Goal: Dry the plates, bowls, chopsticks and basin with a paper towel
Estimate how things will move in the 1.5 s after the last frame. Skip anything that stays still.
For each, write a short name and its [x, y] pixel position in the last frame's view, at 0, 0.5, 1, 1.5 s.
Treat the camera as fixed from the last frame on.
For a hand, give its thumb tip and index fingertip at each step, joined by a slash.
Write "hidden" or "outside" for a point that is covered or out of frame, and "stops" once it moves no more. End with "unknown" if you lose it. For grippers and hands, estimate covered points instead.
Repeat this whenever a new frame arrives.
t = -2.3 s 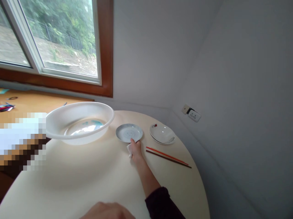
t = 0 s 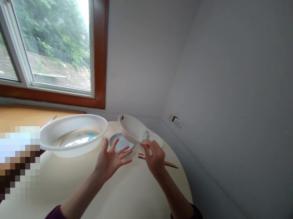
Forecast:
white bowl with red flower pattern: [134, 129] [101, 163] [94, 176] [97, 173]
white paper towel: hidden [121, 184] [106, 164] [96, 173]
left hand: [113, 138]/[122, 138] [92, 159]/[98, 151] [91, 163]/[103, 164] [90, 168]/[97, 162]
right hand: [144, 145]/[141, 144] [111, 185]/[108, 180] [97, 165]/[100, 145] [100, 177]/[95, 169]

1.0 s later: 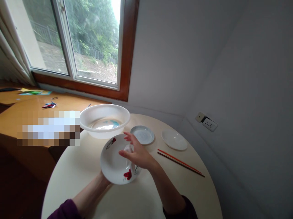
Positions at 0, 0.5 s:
white paper towel: [129, 152] [119, 157]
right hand: [121, 151]/[124, 133] [123, 162]/[119, 154]

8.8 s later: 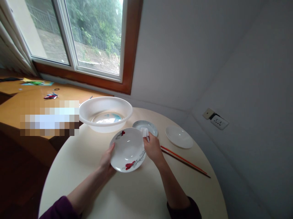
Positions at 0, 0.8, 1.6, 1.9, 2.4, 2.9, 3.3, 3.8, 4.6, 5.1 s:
white bowl with red flower pattern: [128, 150] [127, 165] [117, 155] [117, 155] [121, 160] [123, 159] [125, 156] [130, 156] [133, 156] [137, 153]
white paper towel: [145, 133] [132, 131] [127, 145] [133, 163] [137, 148] [139, 158] [153, 154] [143, 176] [150, 173] [155, 170]
right hand: [143, 137]/[141, 139] [136, 133]/[126, 136] [126, 145]/[108, 149] [128, 161]/[116, 158] [134, 155]/[128, 150] [137, 153]/[128, 162] [152, 151]/[151, 154] [138, 167]/[135, 173] [143, 164]/[146, 175] [148, 162]/[150, 168]

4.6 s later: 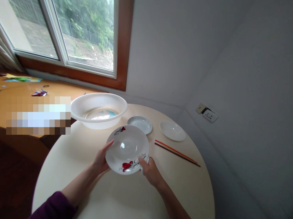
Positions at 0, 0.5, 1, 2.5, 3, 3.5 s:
white bowl with red flower pattern: [127, 150] [131, 147] [146, 124] [140, 123] stops
white paper towel: [144, 165] [148, 162] [149, 139] [145, 136] [146, 135] [168, 134]
right hand: [137, 157]/[140, 168] [142, 155]/[144, 161] [148, 134]/[149, 138] [144, 128]/[140, 134] [146, 128]/[141, 134] [160, 130]/[162, 129]

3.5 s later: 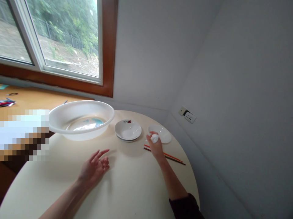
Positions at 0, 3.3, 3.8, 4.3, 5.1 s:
plain white shallow bowl: [161, 133] hidden hidden [109, 167] [112, 151]
white paper towel: [155, 138] [95, 159] [92, 182] [117, 178] [116, 174]
right hand: [147, 135]/[149, 133] [94, 162]/[94, 153] [91, 197]/[86, 182] [120, 176]/[111, 174] [111, 174]/[105, 169]

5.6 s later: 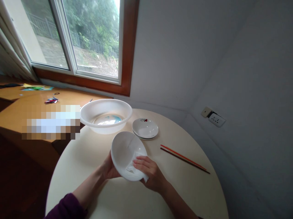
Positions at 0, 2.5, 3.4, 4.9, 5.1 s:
plain white shallow bowl: [129, 156] [125, 166] [129, 156] [120, 159] [123, 158]
white paper towel: [136, 167] [139, 174] [143, 160] [125, 138] [129, 129]
right hand: [135, 178]/[132, 167] [140, 176]/[138, 176] [146, 165]/[143, 157] [125, 150]/[129, 130] [132, 134]/[125, 129]

